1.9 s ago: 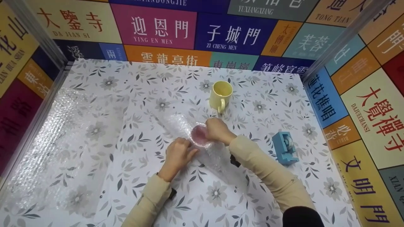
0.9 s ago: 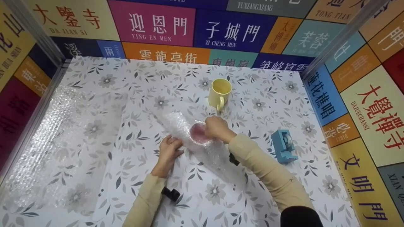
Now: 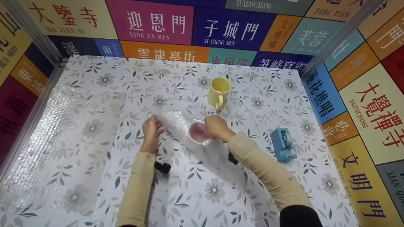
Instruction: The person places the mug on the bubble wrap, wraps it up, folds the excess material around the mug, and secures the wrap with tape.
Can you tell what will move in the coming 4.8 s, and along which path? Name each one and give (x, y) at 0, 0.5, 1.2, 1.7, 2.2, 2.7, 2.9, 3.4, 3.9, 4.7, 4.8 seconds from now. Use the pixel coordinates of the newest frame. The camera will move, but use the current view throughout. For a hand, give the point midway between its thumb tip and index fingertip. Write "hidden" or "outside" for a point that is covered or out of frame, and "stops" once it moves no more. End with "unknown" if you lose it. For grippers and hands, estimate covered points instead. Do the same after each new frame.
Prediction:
bubble wrap sheet: (203, 144) (201, 143) (202, 143) (203, 143) (206, 146) (207, 147) (207, 147) (209, 148) (210, 148) stops
left hand: (163, 115) (155, 106) (157, 103) (170, 95) (188, 101) (199, 110) (198, 112) (198, 118) (197, 123) (194, 121) (194, 122)
right hand: (211, 127) (211, 127) (212, 128) (212, 128) (212, 127) (212, 128) (211, 128) (212, 127) (211, 127) (229, 130) (231, 129)

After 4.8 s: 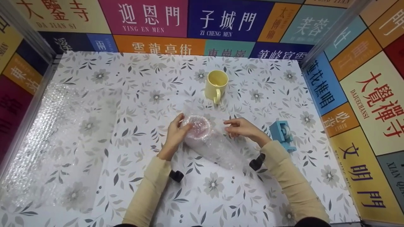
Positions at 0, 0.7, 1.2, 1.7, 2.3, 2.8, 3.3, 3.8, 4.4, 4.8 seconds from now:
bubble wrap sheet: (210, 141) (214, 132) (214, 132) (214, 132) (214, 131) (214, 129) (209, 129) (204, 129) stops
right hand: (229, 123) (243, 119) (253, 124) (251, 129) (253, 123) (250, 116) (242, 113) (224, 113) (216, 114) (214, 117)

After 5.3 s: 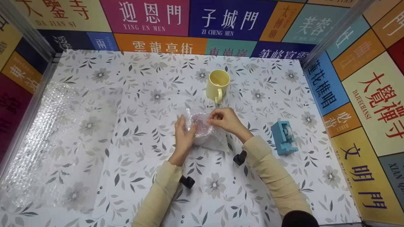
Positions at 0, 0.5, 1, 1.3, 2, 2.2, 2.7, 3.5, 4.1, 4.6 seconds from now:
left hand: (193, 117) (190, 114) (191, 111) (192, 116) (200, 117) stops
right hand: (213, 117) (213, 119) (213, 119) (213, 119) (213, 119) (213, 119) (219, 117) (289, 127) (298, 139) (296, 140)

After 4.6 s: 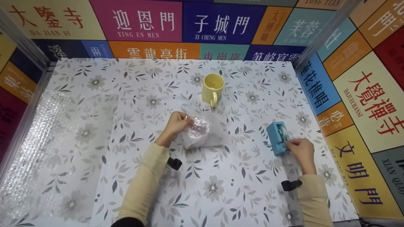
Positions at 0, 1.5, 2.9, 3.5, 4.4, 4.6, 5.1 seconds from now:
strip of clear tape: (286, 140) (287, 143) (287, 150) (287, 152) (279, 148) (259, 136) (219, 124)
right hand: (291, 140) (292, 141) (292, 152) (293, 154) (283, 146) (263, 135) (225, 122)

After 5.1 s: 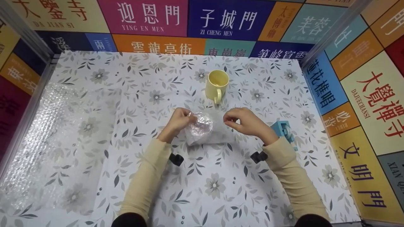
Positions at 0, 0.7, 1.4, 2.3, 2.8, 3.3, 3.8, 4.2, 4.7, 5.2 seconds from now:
strip of clear tape: (223, 122) (197, 117) hidden hidden hidden hidden hidden hidden hidden hidden
right hand: (229, 120) (206, 120) (204, 121) (206, 118) (208, 117) (211, 114) stops

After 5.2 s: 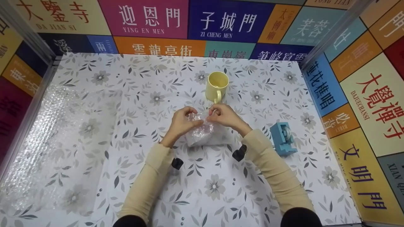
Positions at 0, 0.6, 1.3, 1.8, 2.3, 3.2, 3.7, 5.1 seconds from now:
pink mug: (201, 129) (201, 130) (200, 130) (200, 129) (200, 129) (178, 98) (173, 87) (170, 88)
bubble wrap sheet: (205, 132) (205, 132) (205, 130) (202, 129) (202, 130) (181, 98) (176, 87) (173, 87)
left hand: (203, 115) (205, 116) (203, 111) (177, 118) (184, 117) (168, 82) (164, 70) (155, 98)
right hand: (212, 115) (212, 115) (220, 111) (222, 112) (218, 114) (197, 84) (192, 73) (203, 89)

